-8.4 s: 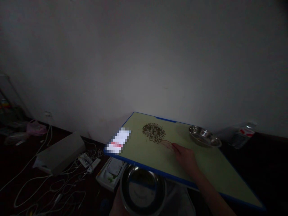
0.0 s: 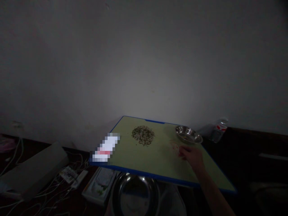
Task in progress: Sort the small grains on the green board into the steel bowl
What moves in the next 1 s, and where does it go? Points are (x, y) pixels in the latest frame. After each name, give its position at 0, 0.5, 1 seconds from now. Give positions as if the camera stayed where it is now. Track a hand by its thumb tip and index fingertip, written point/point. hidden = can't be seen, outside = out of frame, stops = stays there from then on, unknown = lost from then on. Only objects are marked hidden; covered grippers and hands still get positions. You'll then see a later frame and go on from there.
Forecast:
small translucent pink scraper: (176, 148) (166, 143) (172, 147)
right hand: (180, 149)/(176, 151) (174, 144)/(169, 143) (182, 148)/(176, 148)

